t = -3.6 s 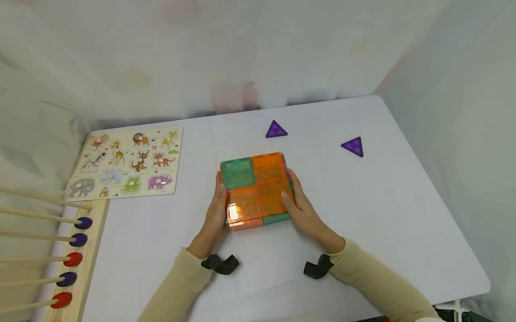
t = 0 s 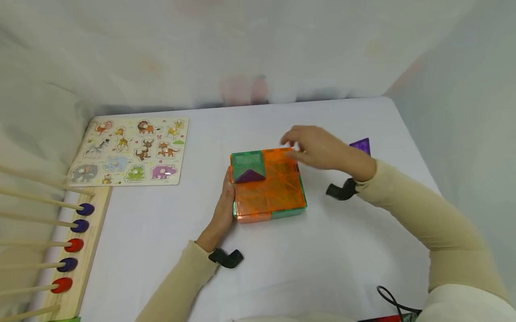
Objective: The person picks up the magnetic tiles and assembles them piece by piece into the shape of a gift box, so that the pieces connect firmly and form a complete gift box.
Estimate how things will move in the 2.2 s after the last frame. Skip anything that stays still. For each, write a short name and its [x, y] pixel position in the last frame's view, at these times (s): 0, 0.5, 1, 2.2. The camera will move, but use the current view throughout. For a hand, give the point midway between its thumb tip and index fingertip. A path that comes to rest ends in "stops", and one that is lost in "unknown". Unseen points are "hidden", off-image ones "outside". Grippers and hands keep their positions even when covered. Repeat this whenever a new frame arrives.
purple triangular magnetic tile: [362, 146] [364, 144] [359, 154] [281, 172]
right hand: [279, 154] [359, 144] [351, 156] [264, 172]

